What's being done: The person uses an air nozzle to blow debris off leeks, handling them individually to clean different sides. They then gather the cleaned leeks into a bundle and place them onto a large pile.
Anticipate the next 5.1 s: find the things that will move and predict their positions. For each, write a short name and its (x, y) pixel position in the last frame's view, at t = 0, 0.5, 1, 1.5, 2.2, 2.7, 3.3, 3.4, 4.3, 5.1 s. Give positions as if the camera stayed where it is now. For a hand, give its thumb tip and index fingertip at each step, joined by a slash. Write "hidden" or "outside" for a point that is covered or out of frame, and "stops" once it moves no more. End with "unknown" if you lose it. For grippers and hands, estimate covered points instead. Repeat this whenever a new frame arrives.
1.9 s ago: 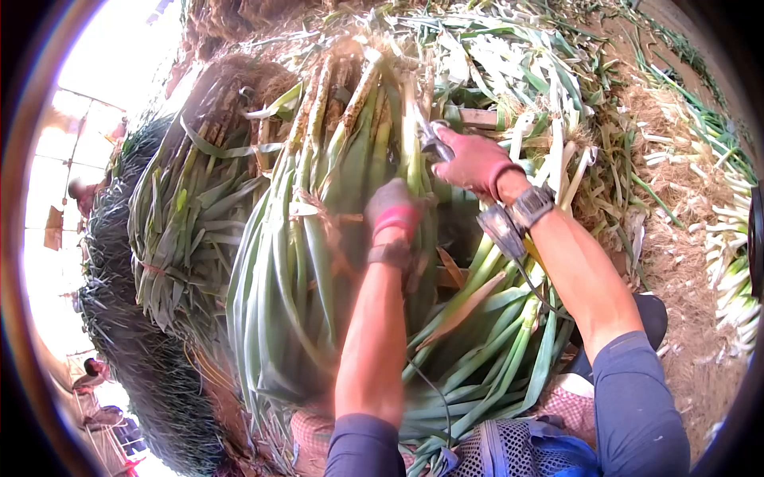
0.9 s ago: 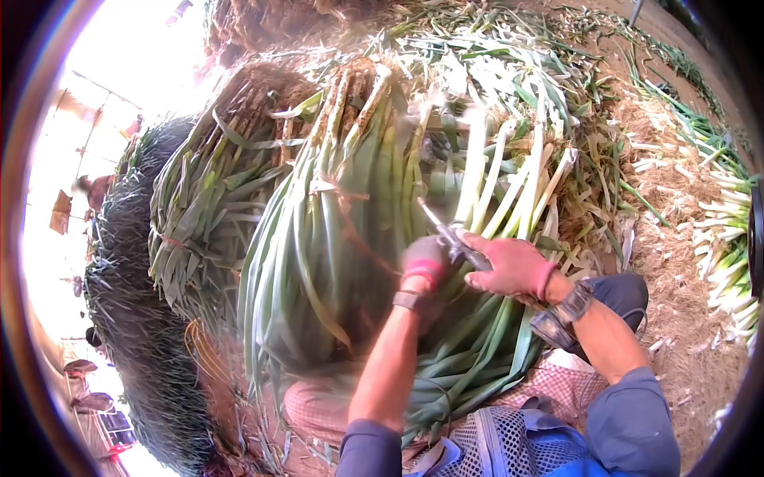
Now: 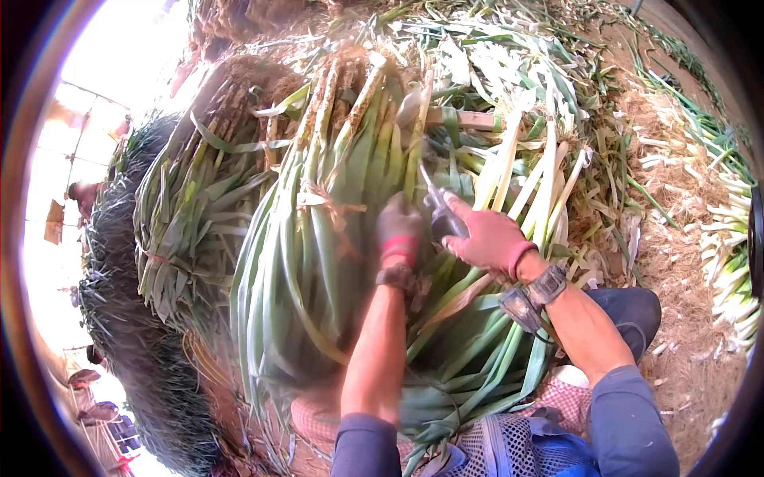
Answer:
air nozzle gun: (443, 211) (439, 126) (468, 237) (457, 173) (502, 229) (448, 220) (429, 208) (426, 176) (468, 247) (464, 291)
leek: (411, 181) (414, 166) (428, 193) (430, 217) (477, 228) hidden hidden hidden hidden hidden
leek: hidden hidden hidden hidden (386, 183) (391, 170) (398, 189) (398, 187) (417, 223) (468, 241)
leek: hidden hidden hidden hidden hidden hidden hidden hidden (397, 198) (411, 221)
left hand: (412, 203)/(407, 192) (417, 187)/(403, 175) (436, 209)/(419, 210) (439, 233)/(421, 233) (475, 281)/(459, 285) (396, 195)/(384, 187) (410, 210)/(391, 210) (411, 201)/(391, 205) (427, 242)/(411, 250) (409, 238)/(409, 248)
right hand: (452, 244)/(454, 201) (443, 145)/(450, 111) (481, 278)/(480, 228) (458, 203)/(465, 160) (507, 266)/(514, 216) (463, 265)/(461, 211) (439, 237)/(442, 190) (432, 206)/(437, 162) (483, 286)/(477, 233) (485, 325)/(477, 274)

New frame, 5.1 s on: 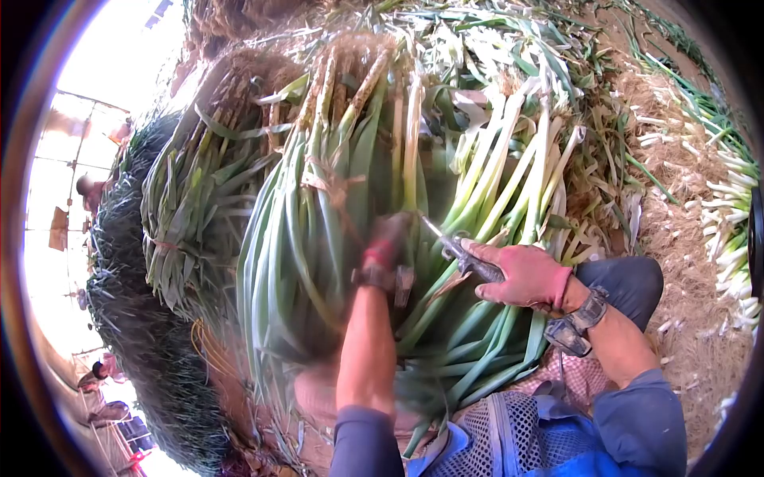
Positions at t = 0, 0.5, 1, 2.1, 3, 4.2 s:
air nozzle gun: (462, 254) (453, 259) (458, 234) (466, 273) (453, 178) (512, 222)
leek: (409, 193) (409, 203) (410, 206) (411, 212) (415, 208) (439, 184)
left hand: (408, 209)/(409, 220) (400, 204)/(404, 212) (400, 204)/(406, 212) (415, 231)/(413, 236) (403, 215)/(408, 220) (414, 192)/(412, 197)
right hand: (483, 286)/(474, 238) (477, 294)/(464, 246) (476, 273)/(471, 224) (490, 309)/(480, 262) (465, 207)/(465, 164) (533, 260)/(517, 205)

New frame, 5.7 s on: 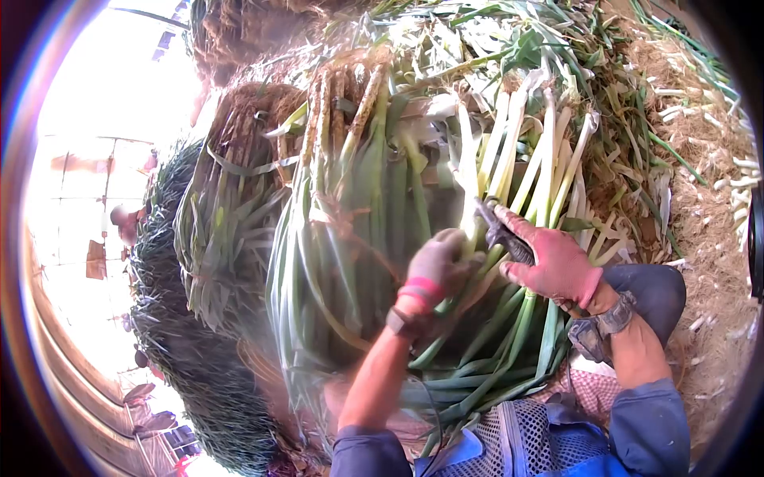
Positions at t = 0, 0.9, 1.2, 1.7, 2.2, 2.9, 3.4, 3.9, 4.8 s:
air nozzle gun: (498, 230) (445, 234) (424, 191) (398, 122) (439, 217) (412, 150) (444, 250) (410, 140) (492, 213)
leek: (470, 215) (446, 186) (446, 186) (446, 186) (446, 186) (446, 186) (446, 186) (446, 186) hidden
leek: (377, 179) (392, 179) (391, 183) (392, 179) (391, 184) (400, 202) (400, 203) (400, 196) (439, 249)
left hand: (480, 253)/(464, 232) (398, 206)/(383, 193) (398, 207)/(389, 197) (400, 209)/(391, 199) (415, 221)/(407, 204) (419, 230)/(404, 206) (416, 228)/(399, 205) (415, 229)/(400, 205) (415, 262)/(409, 236)
right hand: (508, 267)/(505, 207) (466, 268)/(464, 218) (437, 216)/(435, 172) (403, 141)/(405, 108) (456, 252)/(452, 203) (416, 173)/(419, 134) (463, 290)/(457, 236) (416, 161)/(420, 123) (493, 245)/(502, 188)

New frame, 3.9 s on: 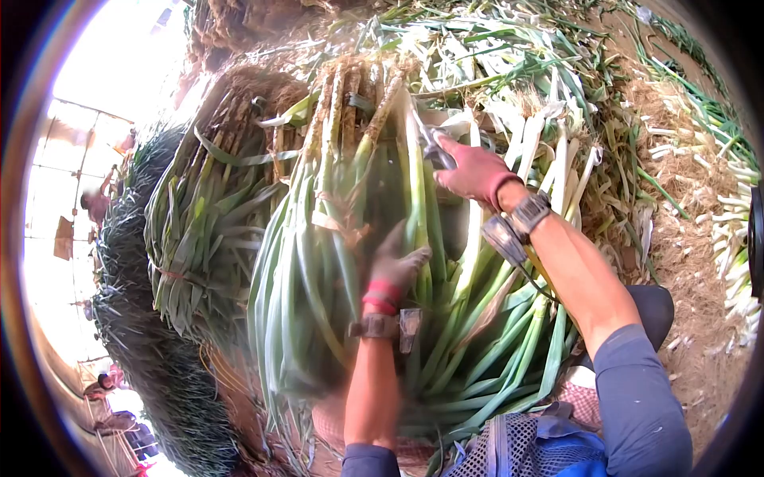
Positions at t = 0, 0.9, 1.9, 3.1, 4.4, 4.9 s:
air nozzle gun: (434, 150) (516, 235) (410, 252) (402, 162) (452, 254) (442, 270)
leek: (418, 209) (481, 270) hidden hidden hidden hidden
leek: hidden hidden (361, 179) (379, 191) (460, 251) (470, 228)
straw bundle tie: (341, 227) (341, 227) hidden hidden (395, 278) (400, 282)
left hand: (427, 245)/(410, 218) (443, 281)/(438, 252) (376, 221)/(354, 206) (395, 232)/(365, 231) (460, 308)/(430, 311) (349, 228)/(327, 220)
right hand: (440, 173)/(445, 134) (516, 267)/(527, 211) (426, 291)/(418, 233) (411, 192)/(412, 150) (475, 288)/(466, 236) (467, 316)/(455, 248)

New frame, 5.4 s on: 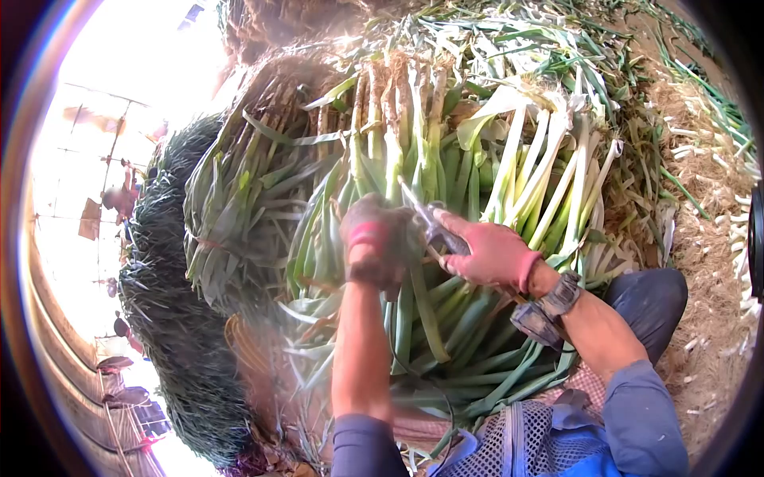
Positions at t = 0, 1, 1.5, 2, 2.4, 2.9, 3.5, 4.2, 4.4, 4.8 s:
air nozzle gun: (434, 228) (441, 216) (527, 243) (471, 202) (457, 147) (461, 139) (473, 148) (503, 255) (505, 278) (499, 179)
leek: (393, 185) (407, 194) (506, 219) (503, 182) hidden hidden hidden hidden hidden hidden
leek: hidden hidden (439, 177) (435, 162) (434, 157) (440, 171) (446, 186) (448, 213) (444, 218) (454, 229)
left hand: (412, 210)/(384, 205) (415, 220)/(399, 223) (510, 262)/(490, 259) (444, 187)/(428, 181) (449, 188)/(426, 183) (443, 195)/(430, 197) (454, 213)/(432, 215) (453, 251)/(431, 250) (453, 253)/(426, 252) (462, 260)/(441, 260)
right hand: (450, 260)/(447, 213) (455, 243)/(447, 200) (534, 277)/(535, 221) (481, 229)/(480, 185) (459, 169)/(463, 142) (466, 159)/(469, 126) (480, 172)/(481, 140) (512, 291)/(507, 226) (518, 320)/(514, 258) (502, 203)/(504, 157)

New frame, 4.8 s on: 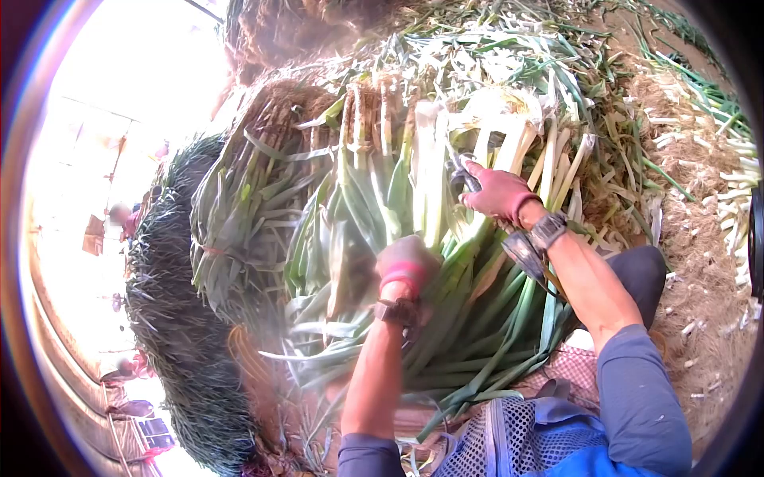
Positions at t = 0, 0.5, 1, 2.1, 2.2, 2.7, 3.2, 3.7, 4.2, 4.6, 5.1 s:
air nozzle gun: (463, 176) (443, 206) (429, 185) (427, 134) (426, 132) (436, 154) (462, 237) (510, 254) (673, 250) hidden hidden
leek: (431, 227) (485, 267) (466, 237) (466, 237) (466, 237) (466, 237) hidden hidden hidden hidden hidden
bunch of cleaned leeks: (489, 256) (489, 256) (489, 256) (489, 256) (489, 256) (489, 256) (489, 256) (489, 256) (489, 256) (489, 256) (500, 227)
left hand: (435, 250)/(418, 253) (484, 286)/(462, 286) (412, 191)/(408, 191) (389, 174)/(391, 162) (398, 183)/(393, 172) (416, 189)/(405, 186) (390, 236)/(392, 230) (392, 249)/(403, 241) (414, 245)/(415, 240) (380, 244)/(375, 223) (467, 197)/(454, 186)
right hand: (466, 197)/(468, 158) (455, 232)/(451, 189) (439, 206)/(435, 169) (431, 150)/(435, 125) (432, 146)/(433, 120) (441, 172)/(444, 145) (475, 263)/(471, 215) (519, 287)/(516, 233) (667, 268)/(681, 230) (641, 306)/(643, 295) (545, 196)/(549, 195)

